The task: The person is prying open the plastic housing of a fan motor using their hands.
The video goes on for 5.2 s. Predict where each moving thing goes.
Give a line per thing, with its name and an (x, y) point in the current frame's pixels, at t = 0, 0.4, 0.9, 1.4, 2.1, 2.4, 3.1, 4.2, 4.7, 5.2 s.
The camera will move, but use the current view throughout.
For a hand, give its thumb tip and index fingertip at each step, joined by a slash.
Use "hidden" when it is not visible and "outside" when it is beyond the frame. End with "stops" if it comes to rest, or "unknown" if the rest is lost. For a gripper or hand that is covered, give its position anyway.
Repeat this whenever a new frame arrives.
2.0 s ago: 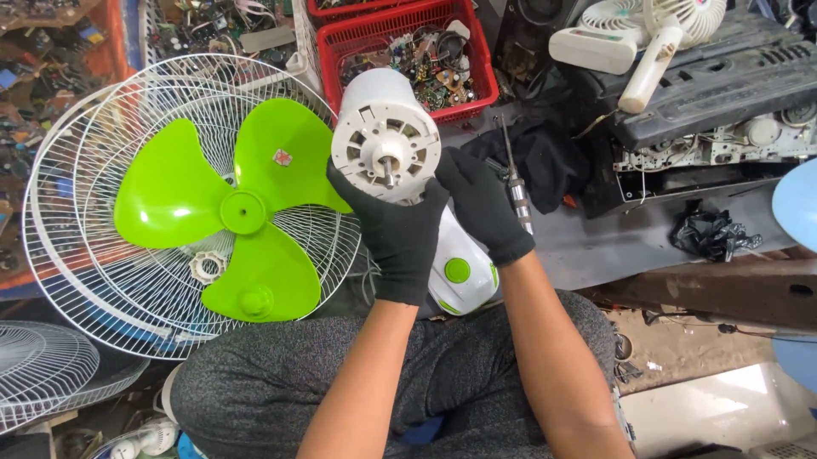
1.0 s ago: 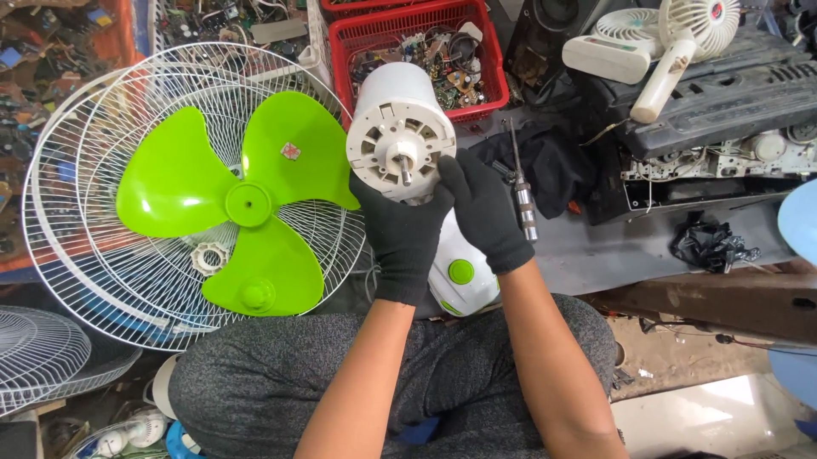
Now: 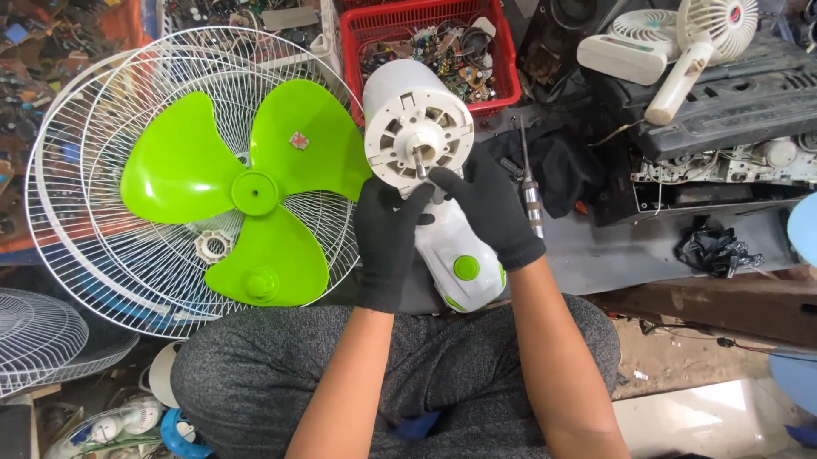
left hand: (429, 181)/(399, 174) (423, 185)/(397, 162) (424, 187)/(402, 162) (415, 199)/(413, 191) (421, 193)/(405, 164) (425, 194)/(408, 186) (413, 190)/(403, 188) (414, 192)/(405, 194) (428, 175)/(399, 186) (430, 178)/(404, 168)
right hand: (422, 167)/(447, 174) (425, 163)/(450, 168) (410, 174)/(479, 114) (407, 191)/(489, 101) (402, 202)/(478, 115) (412, 182)/(486, 102) (426, 176)/(468, 120) (455, 173)/(454, 178) (452, 184)/(453, 186) (440, 181)/(468, 182)

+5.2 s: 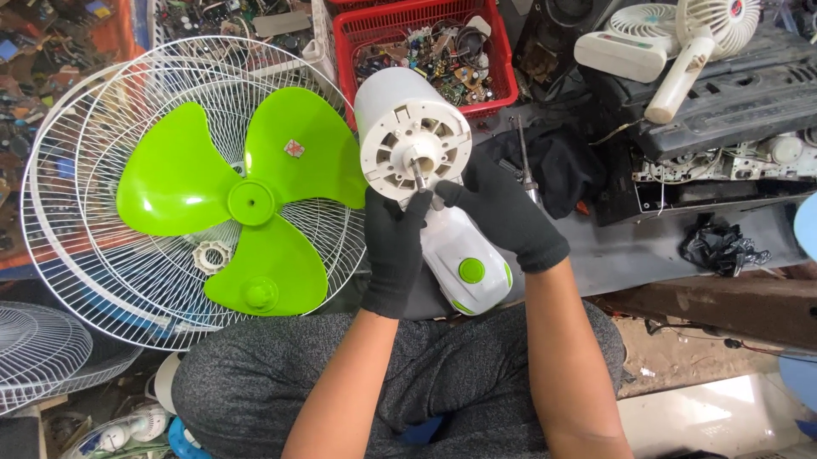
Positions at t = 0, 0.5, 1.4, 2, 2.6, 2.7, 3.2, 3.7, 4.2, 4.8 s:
left hand: (426, 187)/(400, 177) (427, 193)/(398, 175) (401, 187)/(299, 151) (447, 185)/(358, 110) (446, 187)/(356, 114) (448, 188)/(355, 113) (448, 188)/(351, 115) (451, 188)/(351, 115) (446, 179)/(364, 116) (442, 181)/(359, 116)
right hand: (436, 191)/(464, 189) (428, 190)/(461, 196) (445, 187)/(450, 184) (456, 185)/(453, 179) (459, 183)/(450, 177) (458, 185)/(451, 175) (439, 184)/(447, 186) (452, 177)/(444, 182) (457, 182)/(455, 190) (461, 178)/(449, 181)

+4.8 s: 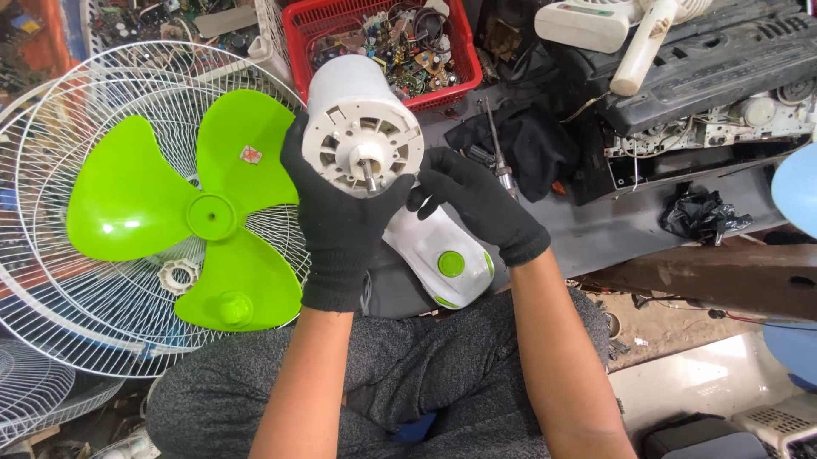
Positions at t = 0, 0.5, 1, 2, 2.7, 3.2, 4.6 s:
left hand: (406, 183)/(307, 121) (407, 185)/(308, 122) (407, 186)/(307, 124) (432, 185)/(301, 137) (411, 194)/(318, 149) (419, 183)/(296, 152) (410, 190)/(306, 153)

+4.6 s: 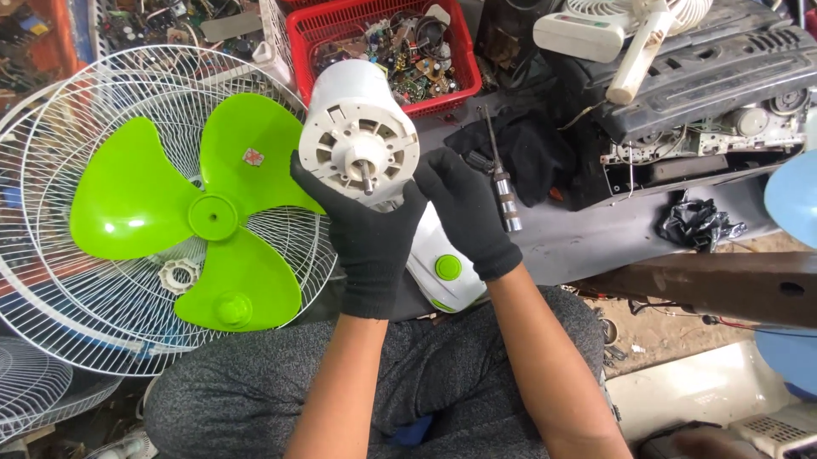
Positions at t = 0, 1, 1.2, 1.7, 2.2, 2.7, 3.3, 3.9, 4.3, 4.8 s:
small gray-handled tool: hidden hidden (481, 164) (481, 164) hidden hidden hidden (525, 128) (518, 132) (512, 138)
left hand: (406, 192)/(305, 153) (399, 146)/(340, 85) (404, 146)/(336, 89) (411, 145)/(341, 90) (402, 151)/(338, 91) (400, 149)/(339, 90) (402, 154)/(342, 95) (406, 136)/(334, 85) stops
right hand: (416, 168)/(416, 176) (440, 172)/(435, 177) (505, 161)/(502, 162) (487, 208)/(482, 197) (465, 182)/(460, 173) (477, 163)/(473, 157) (483, 164)/(486, 161) (522, 120)/(524, 126) (542, 117)/(520, 121) (497, 145)/(514, 142)

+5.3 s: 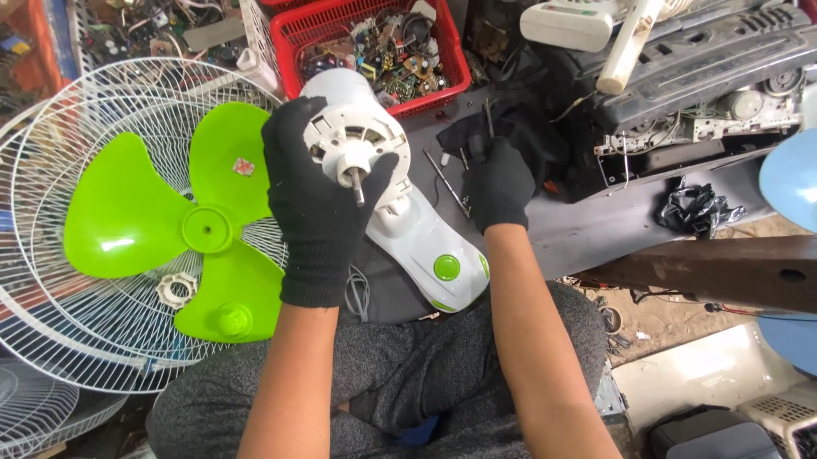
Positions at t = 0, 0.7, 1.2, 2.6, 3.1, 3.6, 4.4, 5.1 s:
small gray-handled tool: (491, 142) (469, 157) stops
left hand: (392, 136)/(314, 94) (398, 148)/(321, 97) (409, 176)/(319, 100) (407, 191)/(312, 117) (410, 186)/(309, 124) (415, 174)/(305, 125) (398, 188)/(307, 127) (395, 187)/(307, 123)
right hand: (482, 156)/(486, 155) (402, 185)/(412, 182) (415, 167)/(413, 160) (416, 159)/(401, 177) (414, 163)/(407, 171) (428, 147)/(408, 152) (439, 146)/(417, 177) (428, 154)/(415, 192)

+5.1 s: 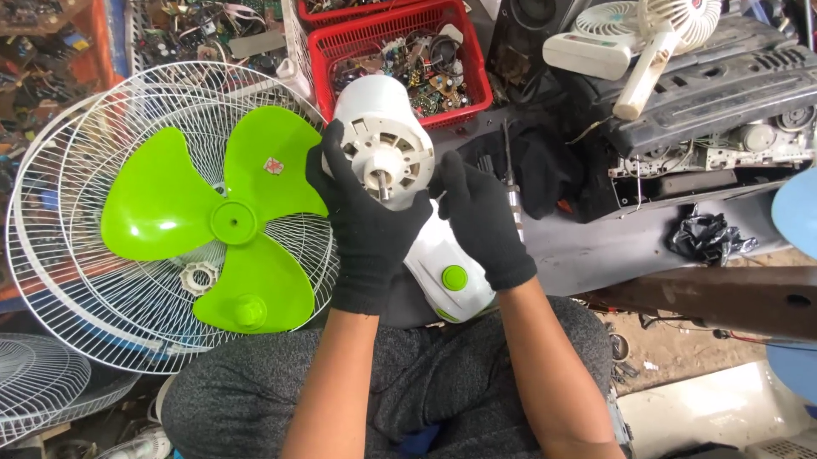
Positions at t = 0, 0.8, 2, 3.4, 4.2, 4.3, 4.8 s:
left hand: (416, 191)/(340, 125) (414, 197)/(338, 131) (412, 201)/(334, 134) (420, 192)/(316, 155) (403, 194)/(327, 154) (403, 198)/(328, 158) (386, 203)/(337, 170)
right hand: (451, 160)/(434, 196) (437, 167)/(423, 186) (431, 177)/(420, 191) (434, 163)/(422, 172) (423, 172)/(424, 181) (404, 184)/(432, 190) (407, 180)/(429, 190)

